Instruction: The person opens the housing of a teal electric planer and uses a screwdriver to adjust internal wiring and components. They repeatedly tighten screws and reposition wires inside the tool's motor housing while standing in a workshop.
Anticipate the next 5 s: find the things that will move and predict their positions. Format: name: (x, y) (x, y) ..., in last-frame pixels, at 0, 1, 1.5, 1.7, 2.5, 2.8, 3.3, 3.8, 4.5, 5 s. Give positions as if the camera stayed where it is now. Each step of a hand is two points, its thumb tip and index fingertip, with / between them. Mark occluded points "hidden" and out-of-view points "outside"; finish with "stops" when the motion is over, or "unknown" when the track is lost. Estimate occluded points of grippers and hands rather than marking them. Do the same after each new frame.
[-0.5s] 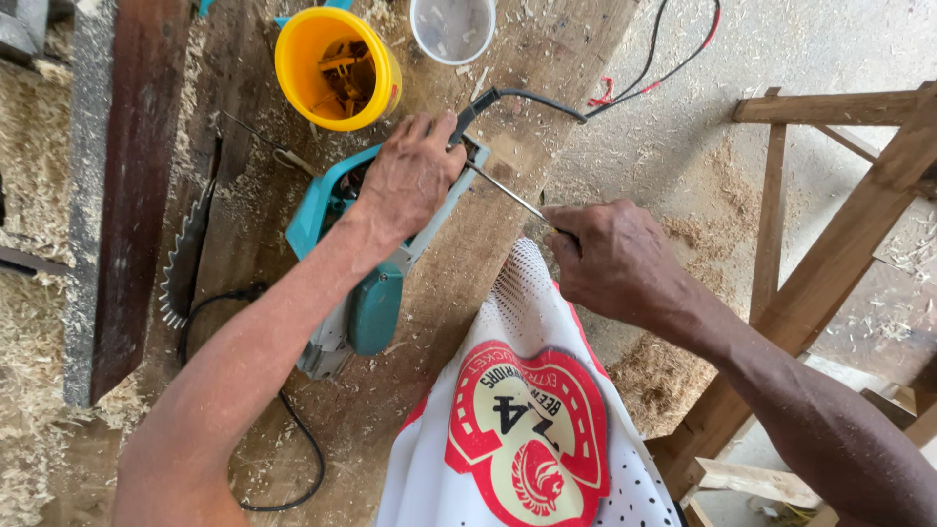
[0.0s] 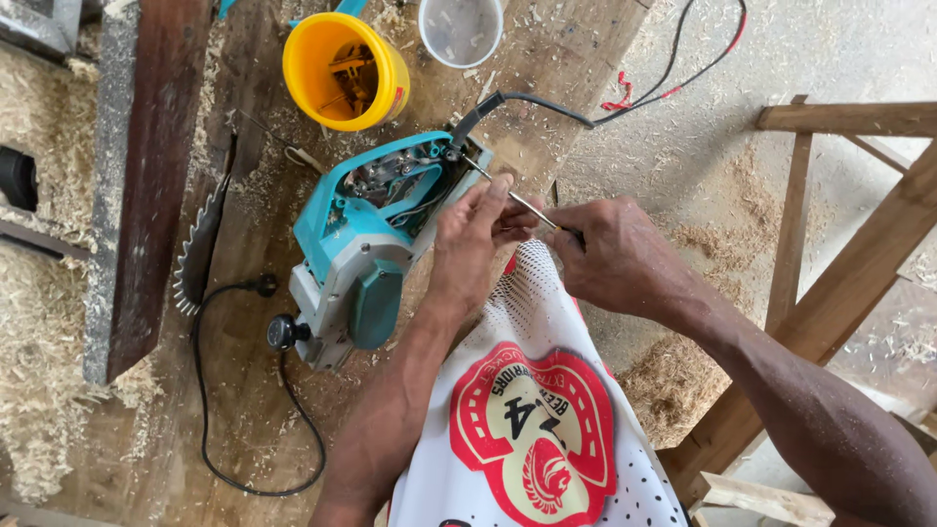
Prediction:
long screwdriver with black and yellow handle: (533, 211) (537, 208) (546, 198) (542, 150) (520, 129) (495, 132) (463, 113) (439, 122) (425, 118) (500, 91)
left hand: (502, 188)/(517, 200) (455, 156)/(447, 167) (443, 179)/(438, 153) (430, 187)/(430, 164) (425, 176)/(417, 168) (433, 188)/(423, 182) (460, 185)/(451, 178) (456, 183)/(446, 177) (461, 160)/(458, 163) (456, 162)/(453, 161)
right hand: (552, 235)/(547, 236) (567, 248)/(557, 221) (576, 239)/(567, 211) (564, 204)/(559, 180) (494, 187)/(494, 177) (467, 192)/(466, 184) (469, 172)/(475, 166) (474, 157)/(477, 150) (467, 153)/(464, 142) (506, 158)/(514, 132)

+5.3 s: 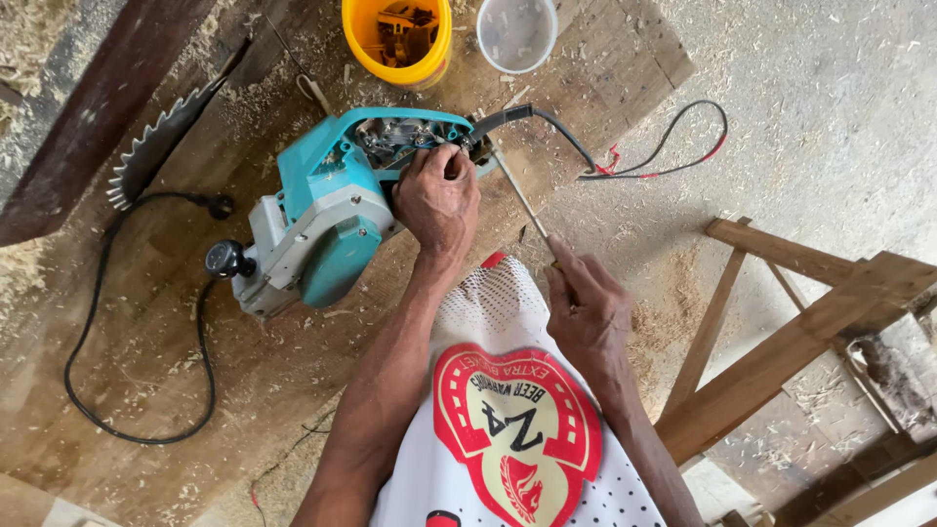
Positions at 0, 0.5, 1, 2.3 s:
left hand: (461, 154)/(457, 154) (460, 153)/(457, 148) (467, 151)/(462, 147) (495, 197)/(500, 213)
right hand: (550, 265)/(555, 234) (532, 261)/(532, 234) stops

